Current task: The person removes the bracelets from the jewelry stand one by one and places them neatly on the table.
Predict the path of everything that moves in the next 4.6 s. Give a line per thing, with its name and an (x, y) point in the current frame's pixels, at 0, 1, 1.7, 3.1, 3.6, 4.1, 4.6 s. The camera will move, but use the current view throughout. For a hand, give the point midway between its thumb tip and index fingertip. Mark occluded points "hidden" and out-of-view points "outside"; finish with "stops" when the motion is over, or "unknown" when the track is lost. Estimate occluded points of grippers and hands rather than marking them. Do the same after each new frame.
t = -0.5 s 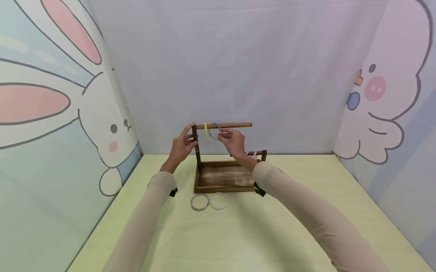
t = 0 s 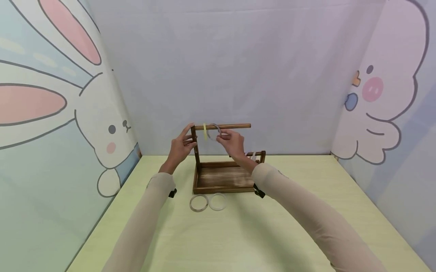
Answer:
gray-purple marbled bangle: (214, 131) (227, 131) (236, 131) (250, 131) (256, 132) (255, 136) (247, 145)
right hand: (217, 134) (228, 136) (238, 136) (253, 135) (258, 137) (258, 141) (252, 149)

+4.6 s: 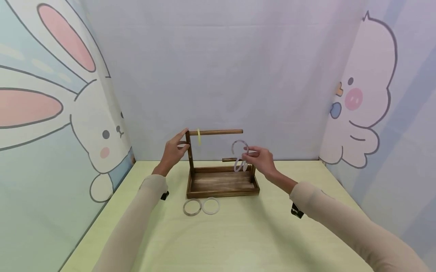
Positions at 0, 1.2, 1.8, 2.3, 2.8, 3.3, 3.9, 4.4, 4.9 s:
gray-purple marbled bangle: (240, 149) (227, 185) (227, 197) (229, 201) stops
right hand: (244, 153) (234, 184) (233, 194) (234, 199) (236, 202) (235, 202) (235, 205) stops

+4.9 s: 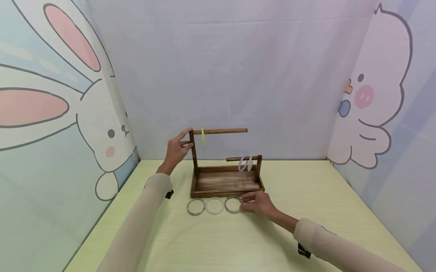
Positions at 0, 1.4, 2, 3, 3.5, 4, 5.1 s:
right hand: (242, 206) (239, 189) (228, 180) (214, 166) (212, 159) (208, 149) (201, 142)

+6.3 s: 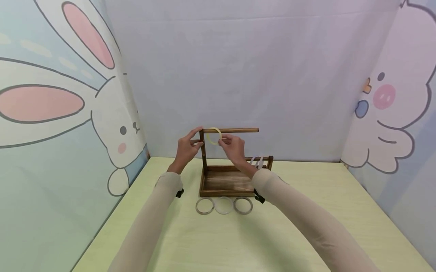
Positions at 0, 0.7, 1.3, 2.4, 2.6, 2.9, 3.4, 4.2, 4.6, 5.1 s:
yellow bangle: (214, 136) (224, 136) (234, 136) (247, 136) (249, 136) (253, 136) (256, 136) (262, 136) (264, 138) (266, 142)
right hand: (218, 138) (228, 138) (238, 138) (252, 139) (254, 139) (259, 139) (263, 139) (269, 139) (271, 140) (273, 144)

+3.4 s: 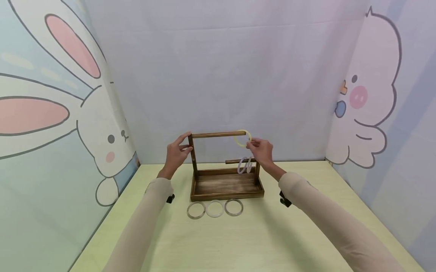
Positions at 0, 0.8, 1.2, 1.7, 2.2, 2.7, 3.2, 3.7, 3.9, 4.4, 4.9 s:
yellow bangle: (243, 138) (248, 138) (250, 140) (251, 143) (250, 156) (253, 168) (253, 189) (253, 202) stops
right hand: (249, 141) (254, 141) (257, 142) (258, 146) (259, 157) (262, 170) (262, 189) (260, 202) stops

